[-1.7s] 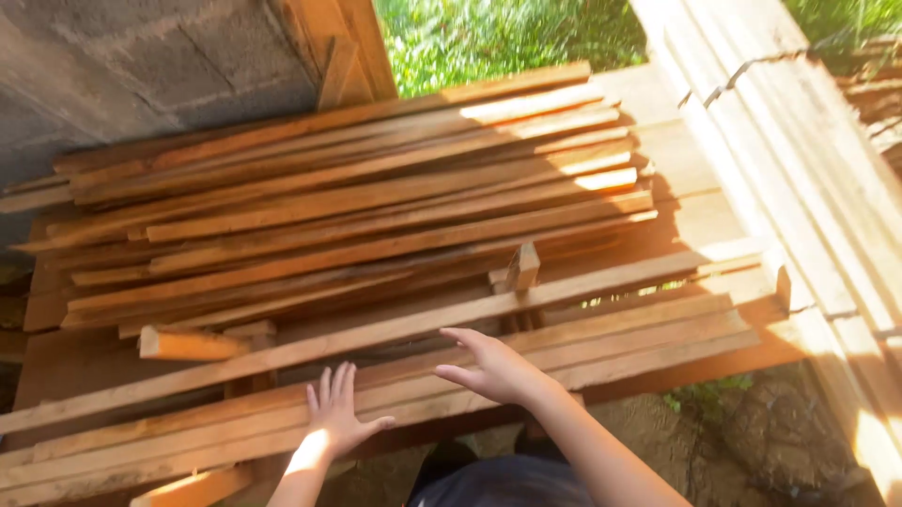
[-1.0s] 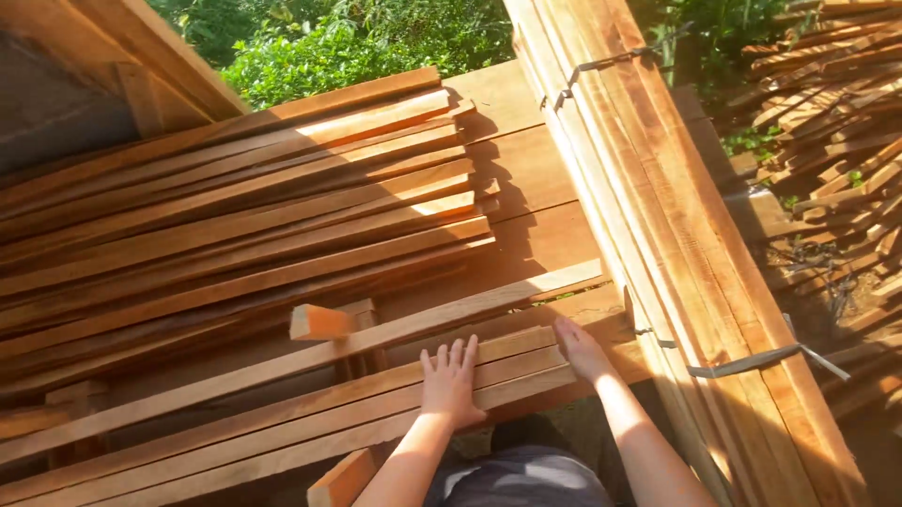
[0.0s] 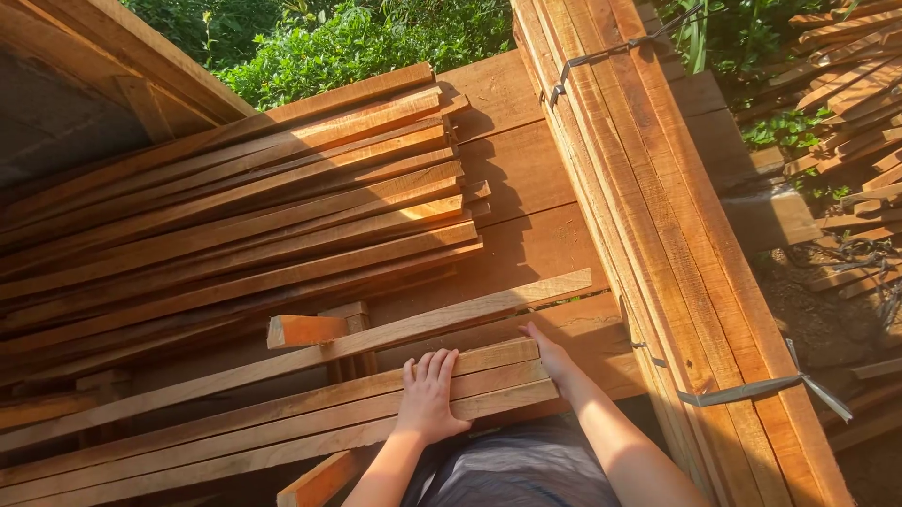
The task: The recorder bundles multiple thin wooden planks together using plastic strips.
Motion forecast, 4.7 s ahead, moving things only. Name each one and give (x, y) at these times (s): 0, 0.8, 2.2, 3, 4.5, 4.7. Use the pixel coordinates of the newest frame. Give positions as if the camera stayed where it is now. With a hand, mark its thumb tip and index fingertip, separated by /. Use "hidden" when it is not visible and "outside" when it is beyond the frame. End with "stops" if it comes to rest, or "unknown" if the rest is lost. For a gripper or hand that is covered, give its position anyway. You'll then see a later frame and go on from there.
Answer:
bundle of thin wooden planks: (282, 430) (291, 428) (299, 441) (251, 447) (180, 462) (186, 461)
left hand: (466, 419)/(452, 350) (465, 422)/(453, 352) (479, 428)/(454, 355) (289, 416)/(278, 398) (179, 421)/(195, 429) (182, 419)/(195, 433)
right hand: (532, 326)/(518, 330) (550, 366)/(542, 371) (513, 333)/(514, 320) (361, 395)/(371, 378) (149, 450)/(212, 432) (147, 454)/(214, 432)

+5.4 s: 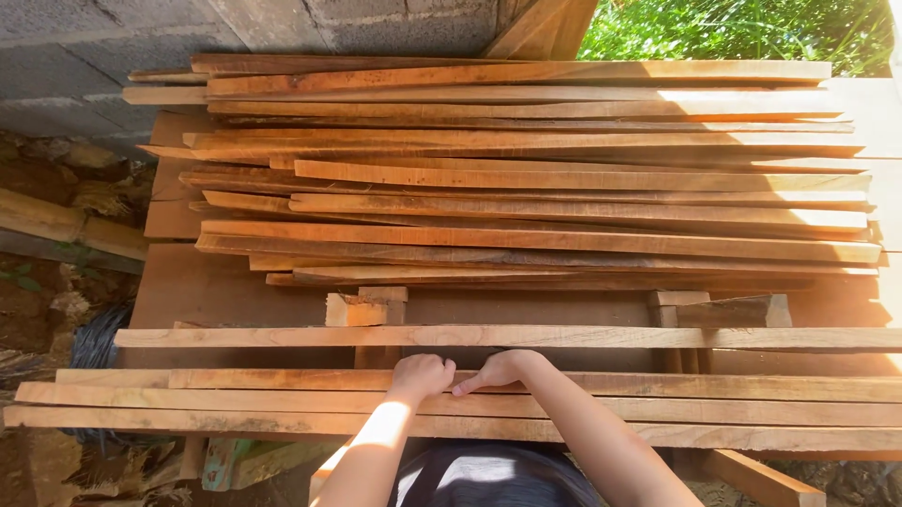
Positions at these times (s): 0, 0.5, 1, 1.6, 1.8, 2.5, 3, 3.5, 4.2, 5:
bundle of thin wooden planks: (465, 403) (463, 406) (434, 412) (339, 396) (339, 387) (309, 397) (295, 398) stops
left hand: (449, 362)/(434, 377) (453, 383)/(441, 365) (452, 403)/(425, 363) (336, 418)/(314, 409) (361, 402)/(340, 394) (322, 402)/(317, 401) (300, 423)/(311, 416) (312, 439)/(337, 418) (298, 419)/(326, 399) (308, 409)/(333, 403)
right hand: (453, 403)/(487, 381) (465, 407)/(490, 388) (440, 383)/(441, 364) (273, 378)/(318, 374) (248, 373)/(309, 367) (246, 390)/(294, 372) (266, 382)/(303, 380) (287, 387)/(326, 378) (291, 396)/(333, 371) (303, 389)/(326, 367)

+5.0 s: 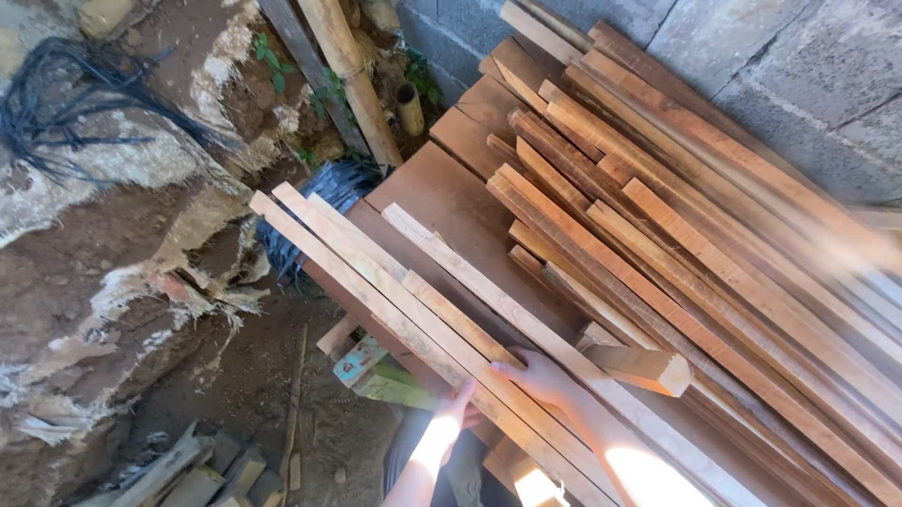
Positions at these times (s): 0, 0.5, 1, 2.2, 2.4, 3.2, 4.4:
bundle of thin wooden planks: (462, 363) (424, 351) (423, 343) (428, 339) (428, 339) (428, 339) (439, 358)
dark plastic strip: hidden hidden hidden (279, 259) (256, 249) (254, 247) (474, 378)
left hand: (472, 383)/(476, 386) (363, 354)/(369, 351) (275, 284)/(272, 275) (285, 271)/(302, 265) (270, 269)/(292, 259) (275, 249)/(288, 250) (388, 370)/(415, 360)
right hand: (495, 370)/(503, 358) (392, 331)/(404, 286) (327, 305)/(340, 280) (254, 245)/(254, 259) (210, 257)/(209, 267) (332, 314)/(322, 325) (466, 332)/(466, 347)

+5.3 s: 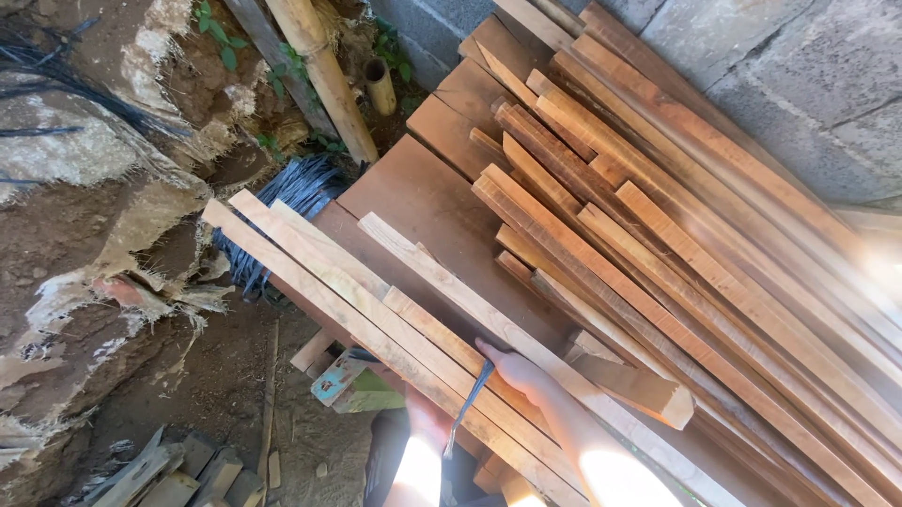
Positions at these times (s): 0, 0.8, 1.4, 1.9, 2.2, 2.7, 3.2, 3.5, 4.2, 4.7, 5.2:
bundle of thin wooden planks: (444, 372) (475, 371) (481, 389) (485, 387) (494, 393) stops
dark plastic strip: (479, 383) (519, 406) (516, 394) (455, 367) (450, 368) (453, 343) (524, 356) (514, 362) (500, 383) (524, 381) (495, 380)
left hand: (444, 389)/(467, 375) (476, 422)/(477, 424) (486, 432)/(495, 428) (478, 416)/(491, 387) (492, 390)/(495, 376) (528, 389)/(531, 377) (511, 378)/(513, 362) (510, 382)/(507, 384) (513, 393)/(502, 387) (508, 376)/(497, 386) (476, 410)/(466, 422)
right hand: (475, 342)/(488, 360) (535, 366)/(527, 369) (523, 362)/(512, 377) (512, 409)/(489, 360) (500, 389)/(496, 373) (513, 386)/(505, 389) (517, 365)/(502, 371) (511, 365)/(515, 366) (521, 387)/(510, 390) (520, 378)/(512, 369) (523, 362)/(520, 370)

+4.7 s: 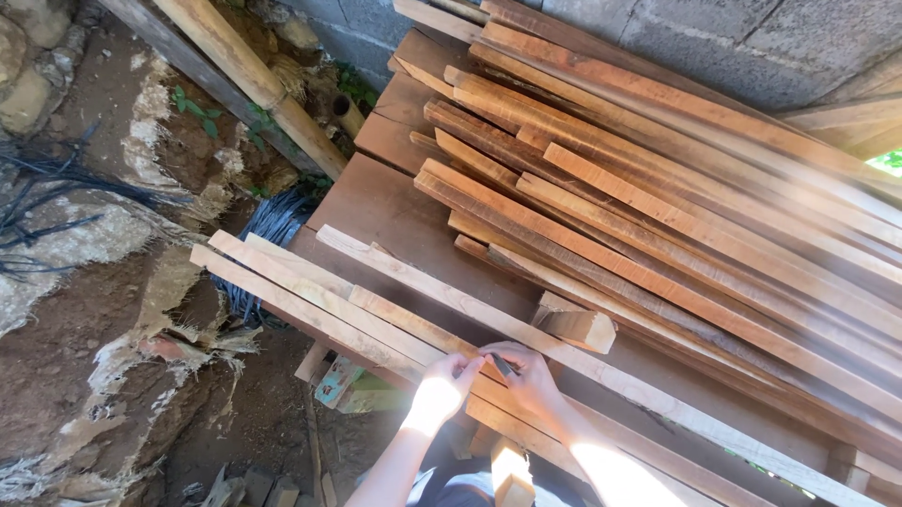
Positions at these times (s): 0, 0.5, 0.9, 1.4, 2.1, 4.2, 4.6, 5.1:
dark plastic strip: (496, 365) (476, 372) (485, 362) (490, 362) (480, 365) (489, 336) (487, 354) (483, 356)
left hand: (479, 364)/(474, 376) (463, 404)/(459, 418) (475, 388)/(467, 408) (486, 363)/(489, 377) (481, 385)/(483, 397) (478, 355)/(474, 352) (483, 362)/(476, 378) (474, 380)/(477, 365)
right hand: (489, 362)/(482, 356) (496, 348)/(497, 357) (501, 344)/(502, 354) (498, 342)/(495, 352) (500, 342)/(498, 347) (488, 341)/(484, 354) (493, 346)/(490, 352) (490, 345)/(488, 347)

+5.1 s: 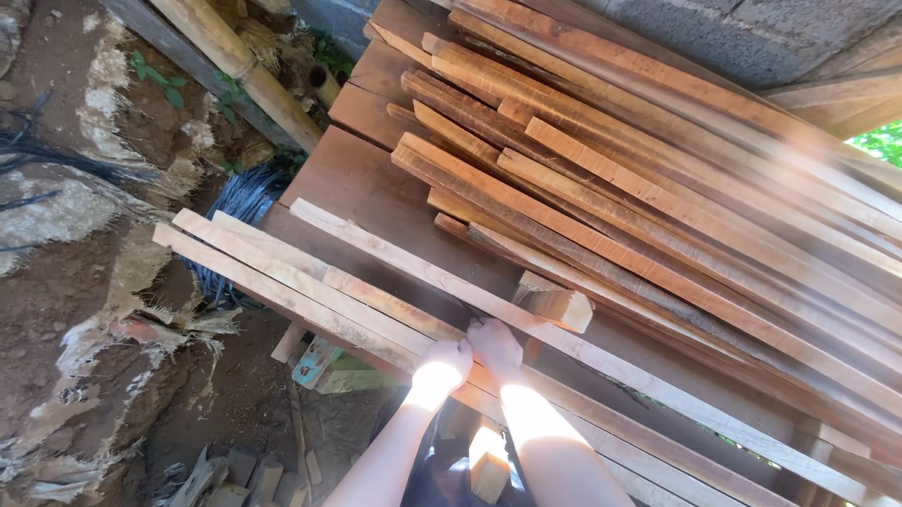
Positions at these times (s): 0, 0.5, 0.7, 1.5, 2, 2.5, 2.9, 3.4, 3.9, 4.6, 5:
dark plastic strip: (471, 335) (464, 336) (465, 337) (464, 353) (455, 364) (464, 338) (459, 348) (468, 319) (481, 308) (471, 312) (467, 315)
left hand: (461, 359)/(464, 344) (469, 339)/(463, 368) (467, 341)/(457, 368) (446, 371)/(457, 360) (429, 420)/(430, 410) (459, 289)/(449, 289) (468, 285)/(461, 283) (451, 304)/(451, 287) (470, 334)/(470, 329) (469, 329)/(468, 326) (468, 327)/(467, 325)
right hand: (477, 324)/(475, 326) (480, 326)/(474, 328) (476, 324)/(474, 329) (483, 333)/(473, 327) (484, 319)/(474, 319) (470, 322)/(468, 322) (462, 329)/(457, 324) (466, 330)/(467, 328) stops

